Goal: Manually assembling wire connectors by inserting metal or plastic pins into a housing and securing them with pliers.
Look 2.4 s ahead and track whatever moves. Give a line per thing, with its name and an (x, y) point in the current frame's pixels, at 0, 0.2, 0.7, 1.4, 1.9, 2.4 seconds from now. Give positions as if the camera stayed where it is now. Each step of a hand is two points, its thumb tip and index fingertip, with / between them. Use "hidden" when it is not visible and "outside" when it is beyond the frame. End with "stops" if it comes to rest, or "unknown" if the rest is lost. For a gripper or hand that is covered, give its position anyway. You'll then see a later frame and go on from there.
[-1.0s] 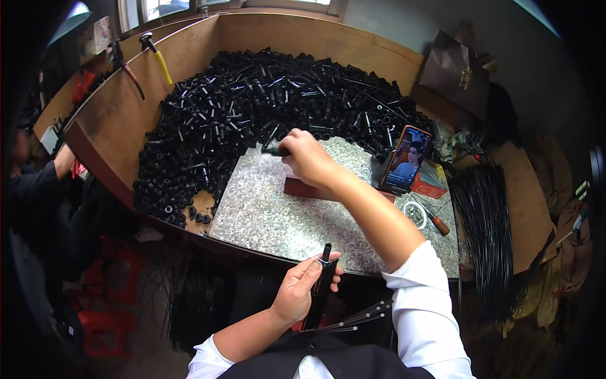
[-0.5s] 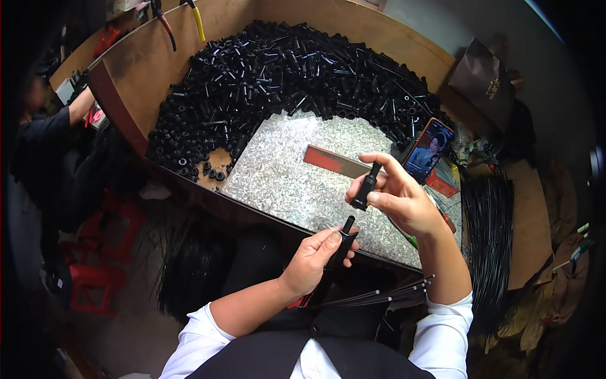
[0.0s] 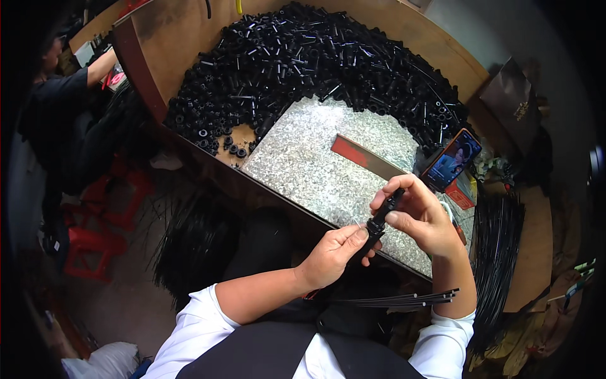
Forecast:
right hand: (388, 221)/(386, 189) (384, 216)/(384, 189) (377, 221)/(377, 195) stops

